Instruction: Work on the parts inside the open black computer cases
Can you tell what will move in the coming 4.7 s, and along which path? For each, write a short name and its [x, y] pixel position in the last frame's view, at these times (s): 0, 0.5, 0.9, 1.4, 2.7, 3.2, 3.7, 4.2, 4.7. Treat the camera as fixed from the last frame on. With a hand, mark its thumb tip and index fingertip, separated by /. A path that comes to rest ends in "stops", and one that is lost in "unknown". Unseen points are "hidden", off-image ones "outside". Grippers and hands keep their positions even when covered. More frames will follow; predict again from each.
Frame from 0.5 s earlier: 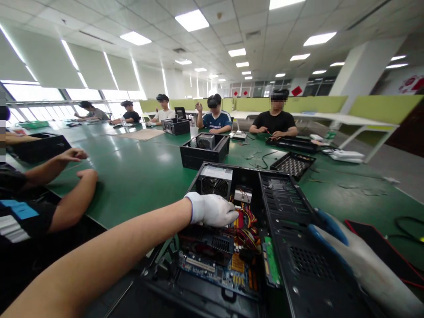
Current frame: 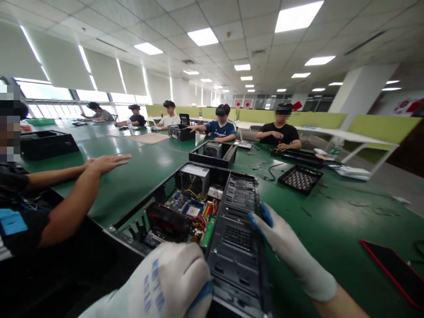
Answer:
large black computer case with drive cage: [199, 225] [147, 189] [117, 168] stops
black computer case with dark motherboard: [213, 155] [213, 155] [208, 161] [211, 162] [226, 212] [256, 259] [260, 270] [265, 279] [263, 273]
black CPU cooler fan: hidden hidden hidden hidden [243, 232] [243, 232] [243, 232] [238, 234] [258, 230]
left hand: [209, 282]/[206, 295] [193, 264]/[200, 259] [190, 250]/[193, 254] [190, 249]/[193, 252] [192, 247]/[194, 253] [237, 281]/[233, 291] [246, 304]/[238, 317] [245, 300]/[238, 313] [246, 304]/[238, 314]

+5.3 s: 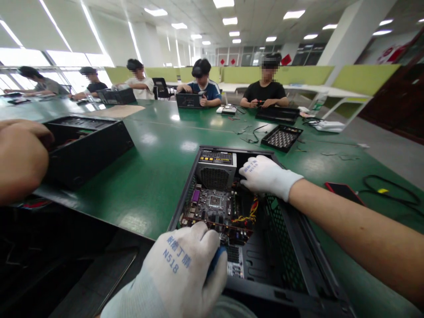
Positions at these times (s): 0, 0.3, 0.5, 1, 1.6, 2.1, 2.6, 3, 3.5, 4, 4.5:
left hand: [220, 251]/[214, 259] [218, 244]/[221, 248] [226, 216]/[229, 220] [217, 210]/[221, 197] [212, 209]/[220, 192] [216, 206]/[218, 198] [215, 204]/[219, 197] [216, 204]/[220, 198] [216, 205]/[220, 196] [217, 206]/[221, 198] [216, 211]/[220, 199]

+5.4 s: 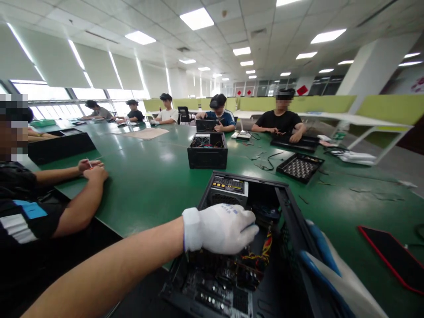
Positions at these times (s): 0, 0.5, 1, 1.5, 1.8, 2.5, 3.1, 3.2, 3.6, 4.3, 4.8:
black computer case with dark motherboard: [245, 247] [190, 213] [131, 183] [113, 165] stops
black computer case with green motherboard: [208, 150] [208, 150] [208, 150] [206, 152] [205, 154] [215, 197] [232, 243] [233, 244] [239, 253] [238, 251] [237, 248]
CPU cooler with teal fan: hidden hidden hidden hidden hidden [221, 226] [221, 226] [221, 226] [221, 223] [229, 221] [251, 211]
left hand: [256, 231]/[247, 233] [192, 286]/[183, 295] [182, 240]/[184, 248] unknown
right hand: [303, 245]/[310, 222] [226, 196]/[235, 182] [168, 175]/[172, 171] [210, 157]/[212, 151] [210, 157]/[213, 152] [221, 218]/[233, 216] [245, 310]/[248, 300] [242, 293]/[241, 278] [227, 246]/[225, 222] [238, 239]/[237, 236] [257, 222]/[265, 223]

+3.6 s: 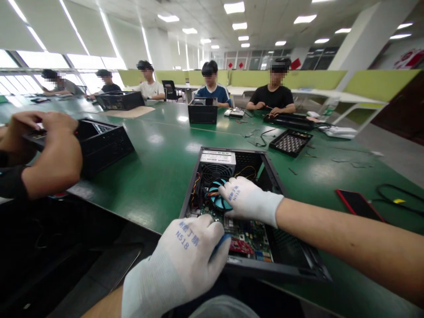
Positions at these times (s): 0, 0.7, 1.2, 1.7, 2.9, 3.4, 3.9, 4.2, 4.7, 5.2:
CPU cooler with teal fan: [221, 194] [228, 192] [249, 182] [246, 175] [245, 173] [245, 174] stops
right hand: [226, 213]/[224, 193] [237, 207]/[236, 204] [255, 191]/[261, 191] [254, 174]/[254, 167] [244, 180]/[250, 169] [246, 182]/[248, 166] [248, 164]/[253, 159] [245, 162]/[251, 157] [254, 161]/[254, 159] [251, 160]/[254, 161]

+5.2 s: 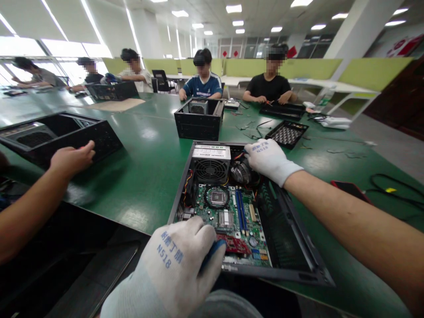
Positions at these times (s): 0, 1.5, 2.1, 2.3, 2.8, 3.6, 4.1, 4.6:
CPU cooler with teal fan: [241, 172] [245, 171] [254, 166] stops
left hand: [218, 240]/[209, 254] [222, 223]/[223, 219] [216, 204]/[221, 193] [215, 201]/[221, 190] [221, 197]/[224, 189] [217, 200]/[219, 191] stops
right hand: [246, 154]/[249, 155] [247, 166]/[248, 158] stops

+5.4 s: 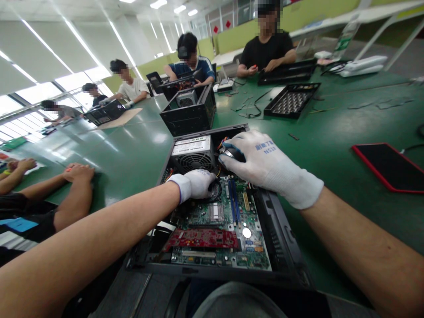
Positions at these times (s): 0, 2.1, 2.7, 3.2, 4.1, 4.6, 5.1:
black computer case with green motherboard: [216, 208] [123, 175] [63, 167] stops
black computer case with yellow-label fan: [189, 110] [189, 110] [188, 114] [191, 119] [203, 169] [216, 198] [218, 202]
CPU cooler with teal fan: [229, 154] [139, 146] [139, 146] [139, 146] hidden hidden hidden
left hand: [212, 194]/[213, 183] [170, 225]/[174, 218] [171, 209]/[172, 212] [171, 209]/[174, 212] [165, 195]/[163, 201] [185, 231]/[181, 240] [187, 243]/[184, 250]
right hand: [222, 157]/[226, 149] [136, 157]/[142, 148] [182, 118]/[185, 111] [186, 122]/[189, 114] [217, 214]/[217, 204] [253, 271]/[235, 252] [253, 266]/[243, 228]

